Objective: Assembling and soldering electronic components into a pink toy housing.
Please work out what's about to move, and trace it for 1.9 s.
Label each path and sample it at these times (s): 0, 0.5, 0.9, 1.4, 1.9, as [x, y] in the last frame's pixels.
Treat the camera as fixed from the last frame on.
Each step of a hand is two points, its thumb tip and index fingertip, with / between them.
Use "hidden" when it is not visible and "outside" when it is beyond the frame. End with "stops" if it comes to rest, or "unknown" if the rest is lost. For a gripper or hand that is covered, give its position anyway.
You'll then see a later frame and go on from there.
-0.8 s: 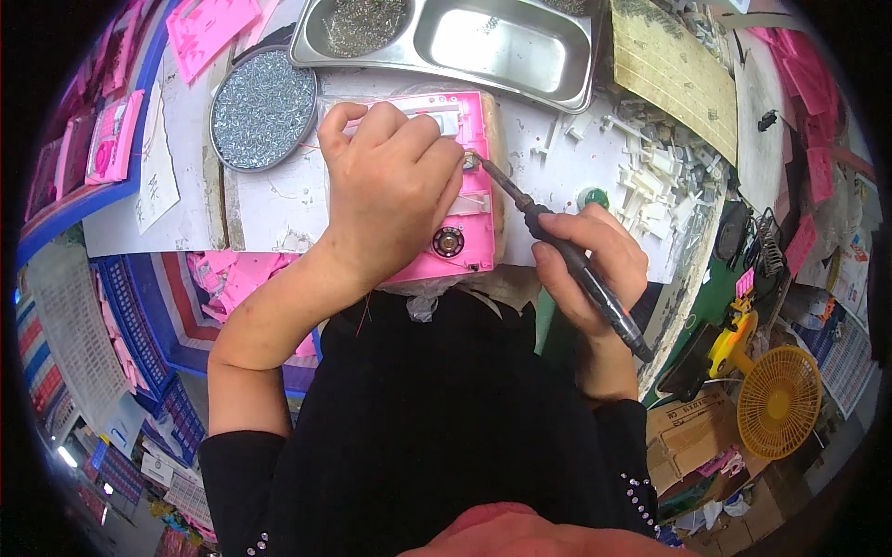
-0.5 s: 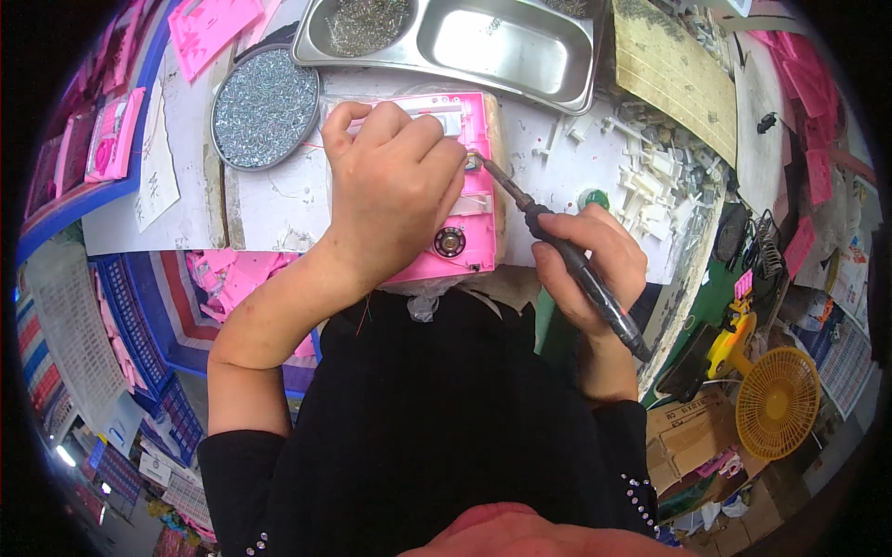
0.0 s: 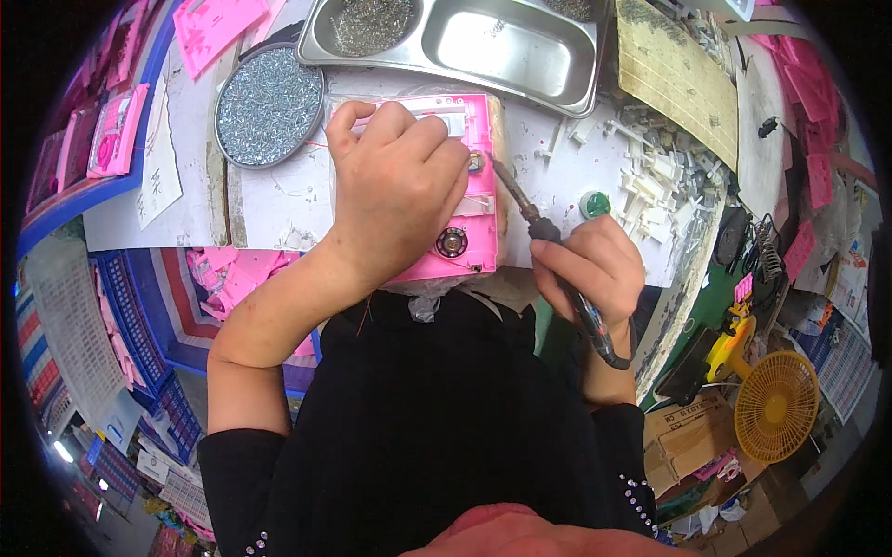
left hand: [460, 162]/[458, 158] [461, 163]/[459, 156] [461, 162]/[461, 154] [460, 162]/[462, 154] [458, 180]/[462, 166]
right hand: [537, 258]/[538, 240] [550, 249]/[557, 241] stops

